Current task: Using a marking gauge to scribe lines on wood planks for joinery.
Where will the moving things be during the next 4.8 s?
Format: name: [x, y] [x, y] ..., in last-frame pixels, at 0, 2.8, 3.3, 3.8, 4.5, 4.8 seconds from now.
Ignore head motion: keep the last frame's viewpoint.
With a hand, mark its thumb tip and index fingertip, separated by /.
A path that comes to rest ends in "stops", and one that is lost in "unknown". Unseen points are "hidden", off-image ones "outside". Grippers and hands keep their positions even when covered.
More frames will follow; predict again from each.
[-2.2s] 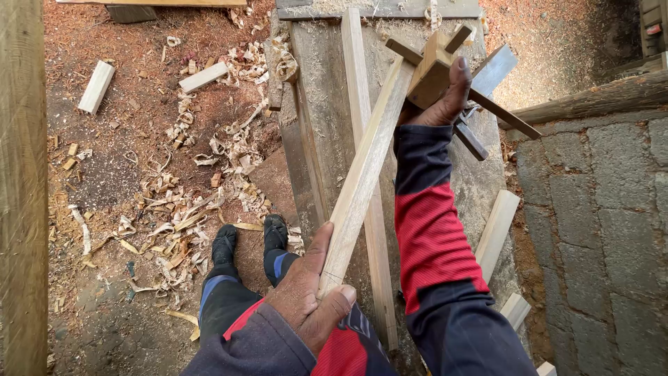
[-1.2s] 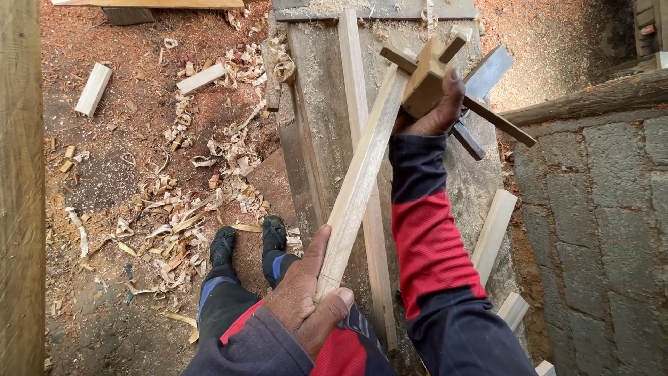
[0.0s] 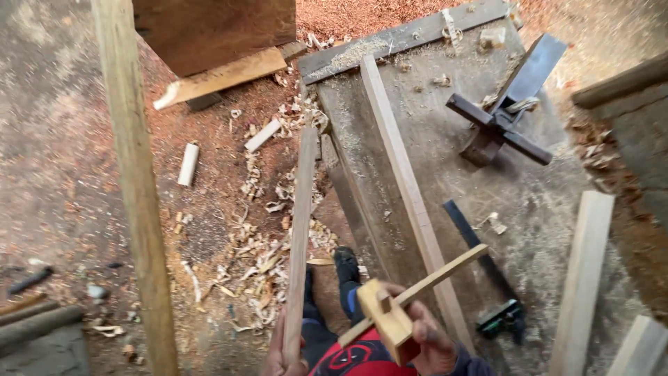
slim pale wood strip: [300, 251] hidden hidden [261, 258] [338, 281] [335, 280]
wooden marking gauge: [388, 319] [425, 159] [404, 179] [462, 194] [370, 299] [367, 299]
long pinkish wood plank: [414, 204] [414, 204] [389, 216] [447, 213] [424, 210] [424, 210]
right hand: [419, 324]/[381, 287] [432, 198]/[434, 204] [392, 233]/[416, 229] [464, 241]/[480, 244] [402, 293]/[414, 275] [398, 323]/[424, 309]

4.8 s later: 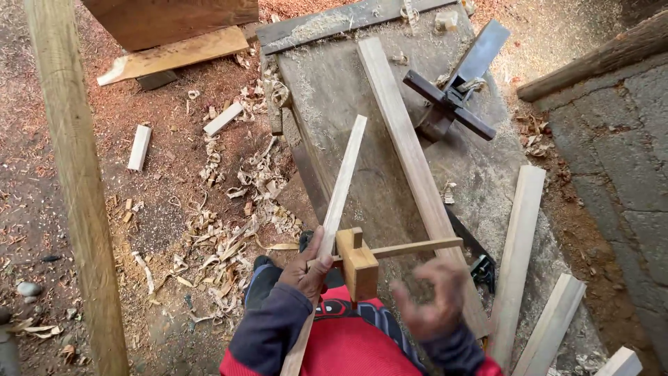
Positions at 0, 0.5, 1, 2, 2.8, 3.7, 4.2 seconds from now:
slim pale wood strip: [327, 245] [328, 243] [329, 235] [337, 221] [336, 227] [348, 250] [345, 247]
wooden marking gauge: [358, 263] [360, 253] [406, 155] [401, 110] [404, 111] [408, 157] [406, 150]
left hand: [325, 257]/[321, 230] [331, 249]/[326, 224] [338, 236]/[329, 200] [340, 237]/[335, 197] [343, 237]/[337, 196] [353, 256]/[350, 223] [350, 254]/[347, 221]
right hand: [394, 283]/[420, 269] [379, 223]/[341, 239] [431, 134]/[390, 141] [420, 87]/[408, 85] [419, 98]/[415, 92] [418, 147]/[412, 144] [416, 144]/[411, 141]

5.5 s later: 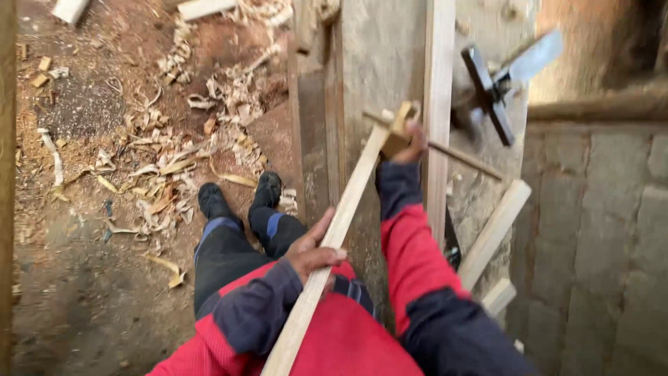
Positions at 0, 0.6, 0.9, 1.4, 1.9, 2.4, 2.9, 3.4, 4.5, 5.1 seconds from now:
slim pale wood strip: [332, 245] [341, 245] [337, 249] [336, 250] [338, 250] [329, 229] [285, 156] [303, 180] [362, 200] [353, 188]
wooden marking gauge: [399, 131] [409, 131] [402, 131] [397, 137] [400, 137] [415, 131] [345, 266] [366, 239] [411, 361] outside
left hand: [336, 261]/[330, 216] [334, 294]/[328, 238] [332, 297]/[327, 239] [331, 292]/[326, 239] [337, 289]/[331, 235] [327, 269]/[318, 214] [294, 115]/[272, 82] [297, 285]/[274, 243] [335, 312]/[348, 261] [340, 290]/[337, 247]
right hand: [410, 140]/[405, 136] [427, 127]/[416, 116] [415, 128]/[403, 106] [407, 133]/[400, 108] [419, 122]/[409, 115] [445, 130]/[419, 100] [385, 245]/[332, 226] [419, 215]/[361, 188] outside/[408, 308] outside/[416, 335]

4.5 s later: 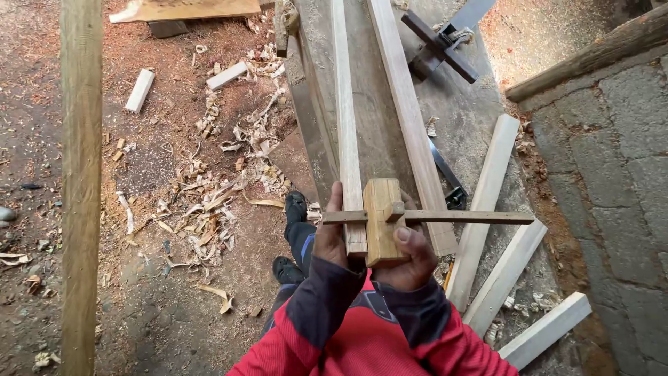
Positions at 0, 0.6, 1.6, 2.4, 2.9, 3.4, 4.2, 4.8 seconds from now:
slim pale wood strip: [347, 120] [343, 121] [343, 121] [337, 126] [337, 119] [345, 112] [330, 132] [336, 117]
wooden marking gauge: [384, 219] [387, 242] [385, 212] [382, 222] [382, 219] [388, 205] [365, 71] [353, 80]
left hand: [331, 207]/[344, 182] [338, 203]/[337, 179] [339, 196]/[340, 175] [334, 203]/[335, 182] [336, 200]/[335, 178] [341, 189]/[340, 168] [332, 247]/[319, 221] [354, 264]/[326, 213]
right hand: [405, 230]/[383, 189] [404, 252]/[385, 195] [405, 245]/[387, 205] [404, 232]/[380, 197] [402, 230]/[382, 195] [407, 216]/[387, 191] [380, 63]/[375, 65] [363, 73]/[355, 61]

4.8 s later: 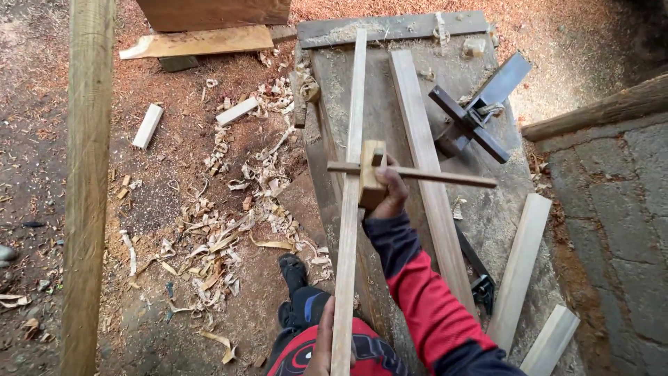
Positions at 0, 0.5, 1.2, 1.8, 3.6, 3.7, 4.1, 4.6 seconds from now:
slim pale wood strip: [350, 198] [361, 188] [369, 195] [370, 189] hidden [339, 158] [332, 133] [262, 79]
wooden marking gauge: [373, 173] [389, 171] [398, 162] [402, 154] [406, 166] [399, 194] [430, 232] [505, 286]
left hand: [352, 374]/[328, 303] [352, 365]/[332, 292] outside/[332, 297] [352, 357]/[336, 297] unknown
right hand: [384, 172]/[377, 152] [400, 171]/[393, 150] [413, 158]/[404, 144] [419, 161]/[410, 145] [436, 173]/[399, 138] [433, 200]/[391, 158] [483, 249]/[423, 175] [570, 324]/[514, 223]

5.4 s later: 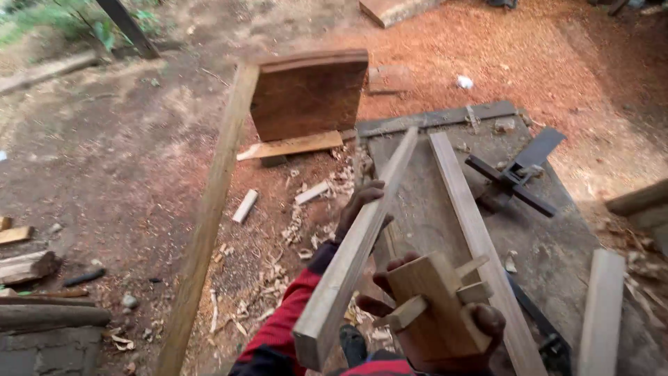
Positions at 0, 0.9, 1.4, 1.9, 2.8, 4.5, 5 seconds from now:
slim pale wood strip: [360, 235] [404, 231] [401, 226] [400, 233] [396, 232] [390, 240] hidden
wooden marking gauge: [438, 309] [436, 337] [430, 358] [428, 327] [426, 334] [473, 301] [427, 203]
left hand: [395, 216]/[382, 193] [408, 272]/[409, 255] [410, 263]/[406, 249] [407, 265]/[406, 252] [406, 256]/[404, 247] [388, 275]/[388, 265] unknown
right hand: outside/[437, 320] [463, 358]/[436, 299] [452, 369]/[432, 314] [448, 343]/[424, 302] [451, 340]/[434, 304] [498, 311]/[472, 276] [438, 202]/[429, 187]

